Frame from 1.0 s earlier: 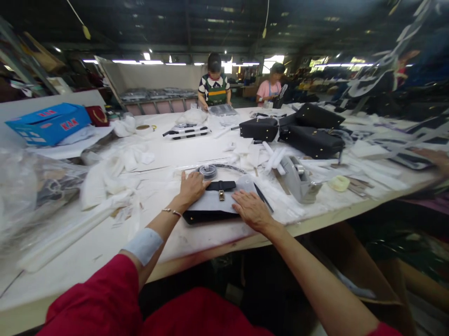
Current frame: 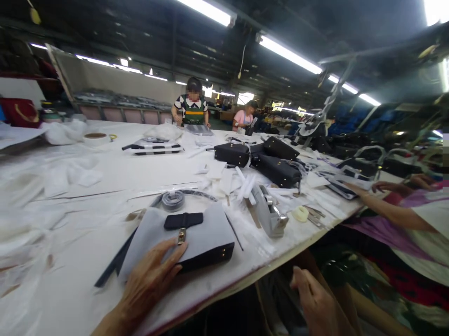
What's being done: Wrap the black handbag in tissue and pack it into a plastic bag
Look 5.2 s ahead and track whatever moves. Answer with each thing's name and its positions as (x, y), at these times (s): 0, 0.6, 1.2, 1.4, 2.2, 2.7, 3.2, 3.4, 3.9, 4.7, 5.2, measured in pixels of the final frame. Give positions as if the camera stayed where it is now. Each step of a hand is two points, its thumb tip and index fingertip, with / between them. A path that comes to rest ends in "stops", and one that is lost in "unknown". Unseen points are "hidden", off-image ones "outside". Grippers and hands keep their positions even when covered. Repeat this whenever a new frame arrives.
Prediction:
white rectangular foam pad: hidden (230, 179) (198, 217) (178, 241) (176, 249) (180, 249) (180, 248) (181, 244) (181, 245) (163, 243) (157, 245)
left hand: (176, 265)/(184, 247) (173, 264)/(186, 249) (172, 269)/(183, 258) (160, 280)/(181, 260) (185, 261)/(188, 242) (176, 274)/(188, 251) (176, 270)/(188, 250) (182, 275)/(186, 246) (176, 265)/(188, 244) (149, 268)/(170, 243) (143, 263)/(163, 245)
right hand: (295, 270)/(293, 288) (228, 188)/(223, 186) unknown

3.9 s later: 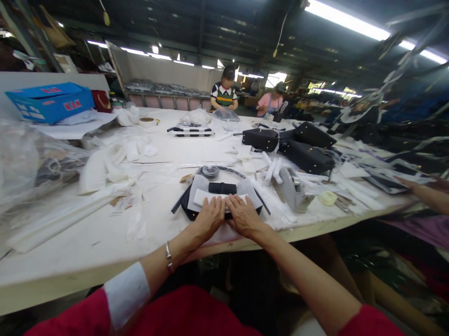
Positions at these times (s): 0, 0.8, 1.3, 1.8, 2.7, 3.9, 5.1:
black handbag with tissue cover: (221, 197) (221, 197) (221, 197) (221, 197) (207, 184) (207, 201) (204, 191)
white rectangular foam pad: (220, 200) (209, 195) (208, 194) (204, 192) (196, 183) (204, 198) (199, 190)
strip of clear tape: hidden hidden hidden hidden (303, 175) (265, 193) (259, 190)
left hand: (218, 211)/(225, 201) (202, 209)/(214, 196) (199, 203)/(210, 196) (193, 208)/(207, 194) (192, 196)/(194, 186) (194, 210)/(207, 198) (192, 203)/(199, 190)
right hand: (228, 218)/(225, 199) (220, 201)/(216, 195) (219, 205)/(214, 197) (276, 206)/(272, 203) (306, 176)/(305, 181) (274, 197)/(275, 202) (266, 197)/(266, 199)

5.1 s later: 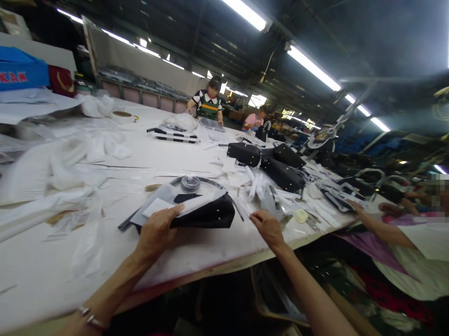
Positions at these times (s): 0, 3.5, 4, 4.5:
black handbag with tissue cover: (187, 208) (188, 221) stops
white rectangular foam pad: (181, 206) (192, 225) (189, 220) (186, 222)
strip of clear tape: (244, 207) hidden (207, 198) (202, 231)
left hand: (171, 223)/(181, 206) (180, 238)/(183, 226) (183, 242)/(198, 223) (195, 246)/(197, 224)

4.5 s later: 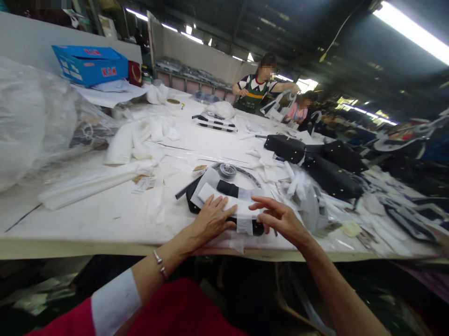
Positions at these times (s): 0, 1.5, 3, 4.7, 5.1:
long white foam stick: hidden hidden hidden (303, 144) (357, 137)
strip of clear tape: (244, 213) (239, 217) (241, 218) (244, 203) (244, 203)
left hand: (233, 225)/(236, 206) (243, 220)/(249, 215) (243, 226)/(251, 217) unknown
right hand: (261, 214)/(253, 199) (241, 251)/(238, 243) (249, 248)/(243, 255) (299, 144)/(302, 143) (372, 132)/(366, 139)

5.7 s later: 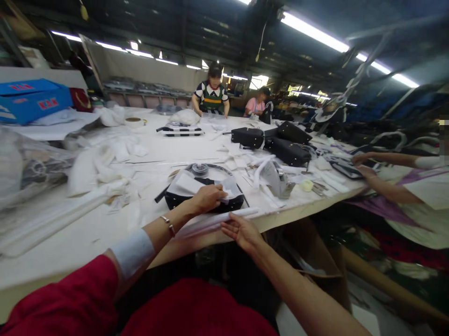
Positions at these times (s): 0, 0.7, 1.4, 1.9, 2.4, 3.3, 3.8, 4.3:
long white foam stick: (219, 220) (203, 207) stops
strip of clear tape: (220, 193) (220, 193) (221, 198) (222, 202) (221, 199) (220, 192) stops
right hand: (228, 214)/(231, 217) (222, 211)/(222, 207) unknown

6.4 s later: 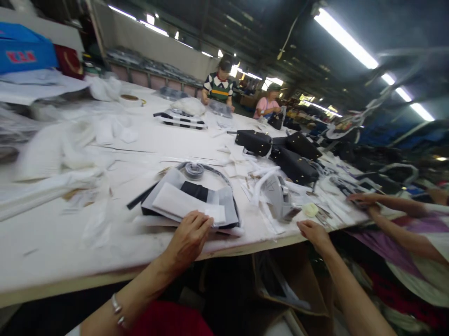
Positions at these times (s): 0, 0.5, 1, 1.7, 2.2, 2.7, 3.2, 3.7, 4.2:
left hand: (206, 226)/(216, 221) (207, 226)/(211, 222) (206, 225)/(210, 217) (206, 226)/(209, 223) (182, 204)/(185, 200) (166, 223)/(175, 206) (162, 240)/(153, 201) (154, 215)/(156, 215) (147, 203)/(152, 204)
right hand: (292, 217)/(299, 226) (219, 227)/(224, 222) (211, 217)/(210, 208) (211, 195)/(211, 197) (208, 213)/(205, 211) (187, 220)/(184, 203) (182, 221)/(179, 206) (179, 213)/(182, 204) (181, 207)/(182, 203)

